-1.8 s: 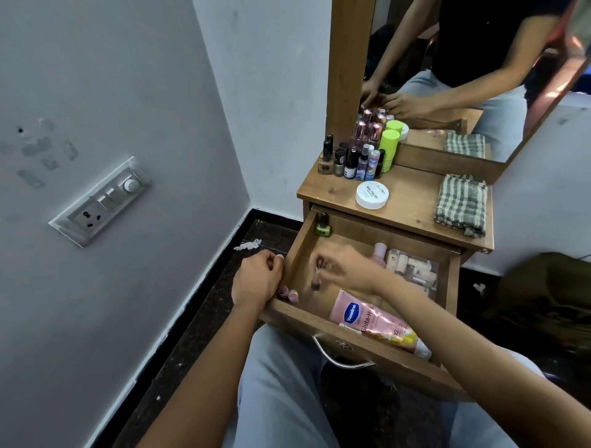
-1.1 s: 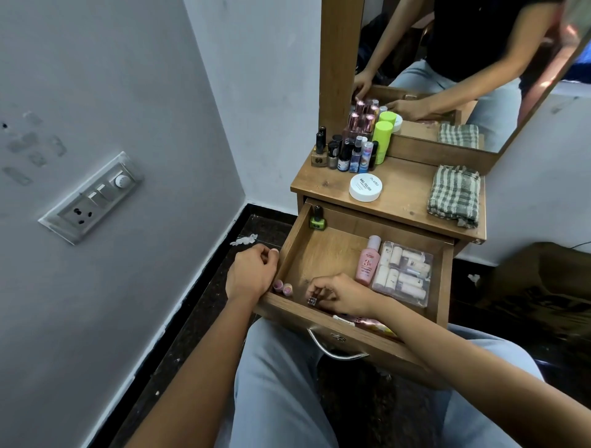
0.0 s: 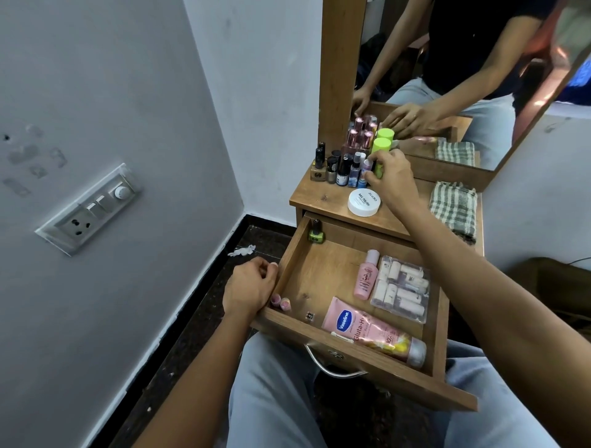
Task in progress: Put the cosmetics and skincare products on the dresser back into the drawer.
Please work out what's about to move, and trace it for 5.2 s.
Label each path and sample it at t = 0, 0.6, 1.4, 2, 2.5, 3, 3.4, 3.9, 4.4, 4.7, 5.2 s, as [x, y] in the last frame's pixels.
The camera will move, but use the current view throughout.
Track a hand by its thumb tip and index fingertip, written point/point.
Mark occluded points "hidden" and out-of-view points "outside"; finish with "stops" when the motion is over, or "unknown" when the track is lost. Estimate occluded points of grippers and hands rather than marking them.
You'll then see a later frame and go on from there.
purple and blue lip balm tube: [365, 171] [372, 184] [295, 308] stops
round white cream jar: [364, 201] [364, 201] [364, 201] [361, 202] [374, 190] stops
dark nail polish with black cap: [371, 170] [371, 170] [371, 170] [371, 170] [371, 170] [371, 170] [374, 172] [328, 232] [326, 252] [330, 240] [328, 236]
right hand: [368, 172]/[372, 162] [374, 183]/[380, 180] [304, 308]/[294, 305] [352, 208]/[349, 200] [371, 194]/[372, 186] [382, 173]/[375, 157] [382, 172]/[382, 167] [333, 227]/[332, 220] [327, 251]/[323, 243] [332, 244]/[332, 229] [328, 244]/[333, 235]

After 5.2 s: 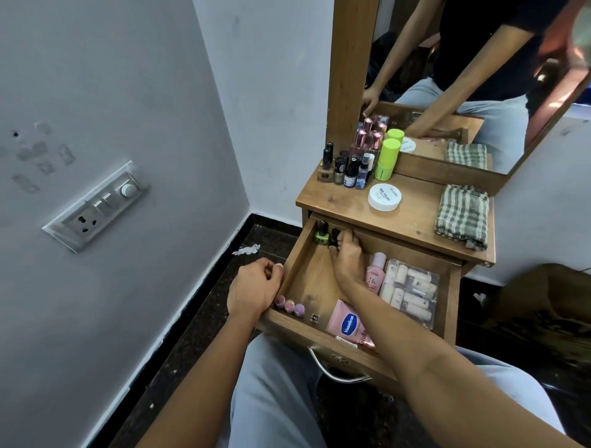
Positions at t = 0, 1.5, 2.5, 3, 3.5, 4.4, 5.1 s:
square gold glitter nail polish: [326, 171] [326, 171] [325, 169] [318, 174] [319, 244] stops
mustard yellow nail polish: [329, 150] [329, 150] [329, 150] [329, 150] [329, 150] [329, 150] [314, 158]
right hand: [334, 246]/[339, 237] [367, 164]/[366, 151] [330, 153]/[328, 145] [327, 161]/[329, 154] [322, 238]/[321, 231] [331, 130]/[329, 125] [325, 141]/[320, 137]

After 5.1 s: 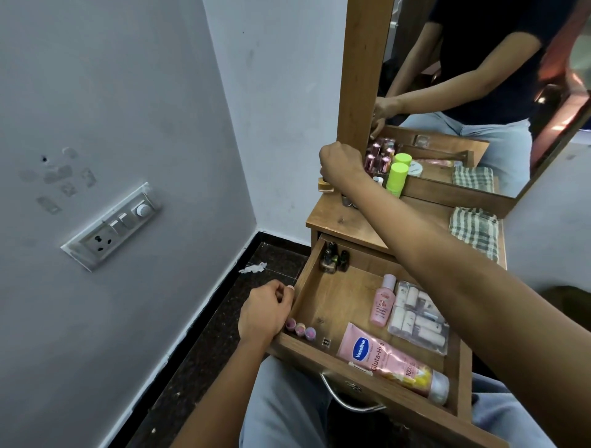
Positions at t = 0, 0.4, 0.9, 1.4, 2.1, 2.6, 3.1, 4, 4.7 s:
mustard yellow nail polish: [325, 183] [320, 245] [326, 270] stops
grey glitter nail polish: [346, 200] [346, 200] [346, 200] [346, 200] [346, 198] [339, 255] [341, 264] stops
right hand: [334, 165]/[329, 161] [328, 225]/[315, 229] [335, 260]/[325, 266] [332, 246]/[319, 250] [352, 193]/[347, 181] [343, 251]/[341, 239] [340, 276]/[342, 255] [339, 278]/[344, 270] [339, 278]/[343, 266]

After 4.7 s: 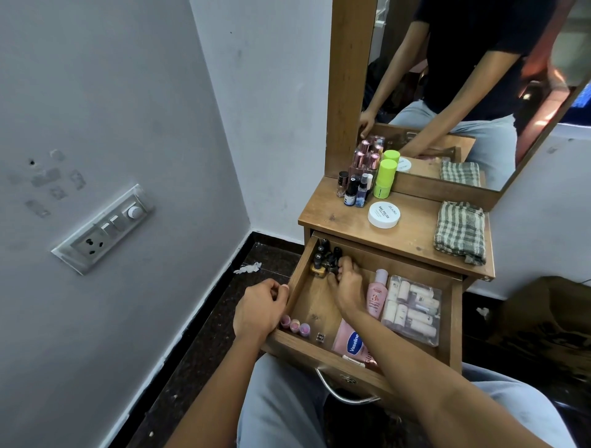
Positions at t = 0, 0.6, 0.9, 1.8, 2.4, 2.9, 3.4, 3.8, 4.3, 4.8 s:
clear nail polish with dark brown cap: [343, 185] [343, 185] [343, 185] [320, 188] [332, 277] [330, 273] stops
right hand: [332, 274]/[336, 263] [337, 278]/[340, 268] [338, 201]/[338, 197] [324, 187]/[328, 179] [330, 284]/[331, 273] [329, 285]/[332, 278] [330, 284]/[333, 277] [342, 254]/[343, 248] [375, 183]/[367, 168] [360, 189]/[358, 185]

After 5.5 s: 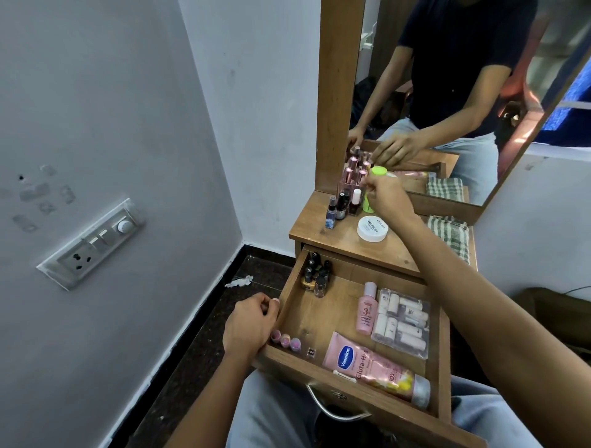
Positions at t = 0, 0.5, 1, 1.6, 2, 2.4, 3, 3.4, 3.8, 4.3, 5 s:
dark nail polish with white cap: [356, 202] [355, 204] [343, 276] [340, 276] [336, 271] stops
round glitter nail polish with black cap: [345, 195] [345, 195] [345, 195] [345, 195] [345, 195] [345, 195] [345, 195] [351, 200] [362, 207] [339, 284] [334, 280]
right hand: [378, 193]/[363, 187] [358, 197]/[361, 192] [342, 272]/[345, 268] [340, 284]/[344, 276] [337, 279]/[341, 274] [339, 284]/[342, 280] [365, 195]/[356, 175] [358, 202]/[353, 190] [363, 204]/[366, 197] [337, 286]/[338, 276] [336, 287]/[337, 268]

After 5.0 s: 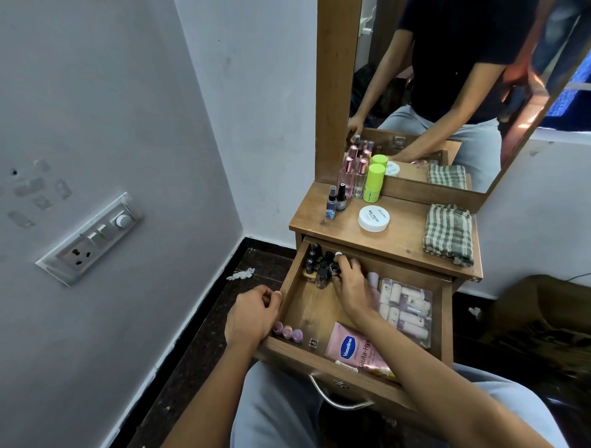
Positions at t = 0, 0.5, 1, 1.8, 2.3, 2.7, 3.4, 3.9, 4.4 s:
small blue spray bottle: [331, 205] [331, 205] [331, 205] [331, 205] [331, 205] [331, 205] [331, 205] [331, 205] [321, 218]
pale silver nail polish with black cap: [341, 199] [341, 199] [341, 199] [341, 200] [328, 254] [302, 281] stops
right hand: [337, 278]/[337, 259] [339, 280]/[342, 266] [343, 284]/[345, 268] [349, 197]/[341, 191] [326, 248]/[330, 241] [302, 278]/[300, 270] [326, 220]/[332, 213] [370, 167]/[367, 153] [321, 216]/[323, 210]

